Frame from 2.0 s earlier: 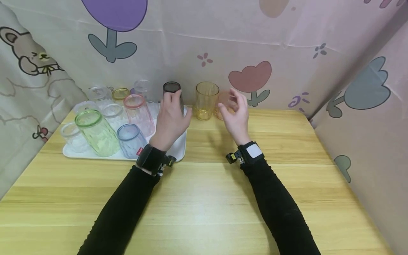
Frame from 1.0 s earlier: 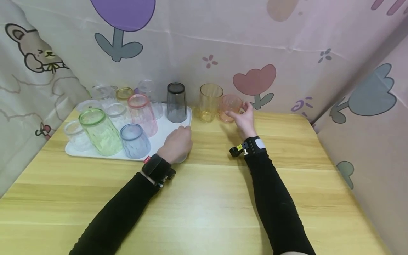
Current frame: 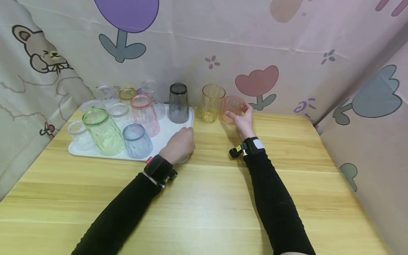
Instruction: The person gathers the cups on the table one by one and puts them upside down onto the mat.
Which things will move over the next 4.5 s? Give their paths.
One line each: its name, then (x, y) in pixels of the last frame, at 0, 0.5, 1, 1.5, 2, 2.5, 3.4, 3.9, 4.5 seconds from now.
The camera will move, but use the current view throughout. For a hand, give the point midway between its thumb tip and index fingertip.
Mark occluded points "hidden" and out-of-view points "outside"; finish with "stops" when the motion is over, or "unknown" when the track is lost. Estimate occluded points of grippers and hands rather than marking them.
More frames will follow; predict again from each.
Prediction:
short pink glass: (233, 109) (239, 101) (239, 91) (227, 91) (207, 99) (206, 103) (178, 100) (178, 112) (176, 118)
left hand: (192, 142) (192, 142) (192, 142) (198, 121) (200, 108) (201, 107) (182, 93) (183, 103) (181, 112)
right hand: (240, 107) (248, 97) (253, 86) (238, 85) (219, 94) (213, 98) (195, 131) (191, 141) (189, 142)

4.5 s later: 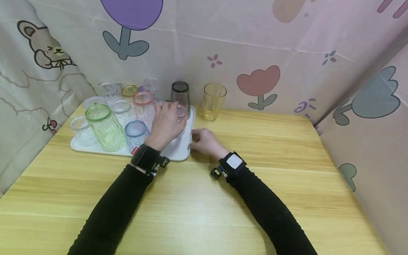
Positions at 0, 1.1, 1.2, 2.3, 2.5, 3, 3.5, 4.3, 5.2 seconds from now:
short pink glass: (178, 116) (176, 119) (176, 119) (172, 122) stops
left hand: (183, 110) (180, 111) (180, 110) (198, 137) (196, 141) (195, 144) (194, 145) (194, 143) (198, 107)
right hand: (190, 140) (191, 137) (191, 133) (227, 91) (225, 94) (220, 96) (217, 99) (225, 93) (226, 88)

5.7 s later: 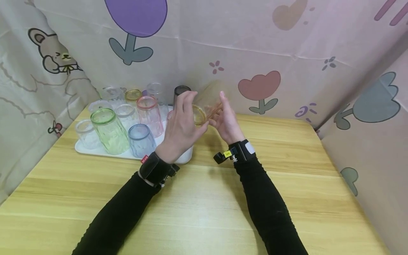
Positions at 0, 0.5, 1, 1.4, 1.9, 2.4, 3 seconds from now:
tall amber glass: (208, 103) (205, 104) (187, 97) (176, 101) (173, 121) (173, 135) (173, 139)
left hand: (204, 107) (202, 107) (186, 91) (176, 88) (178, 106) (179, 120) (180, 125)
right hand: (220, 96) (213, 98) (208, 107) (198, 128) (195, 135) (194, 136) unknown

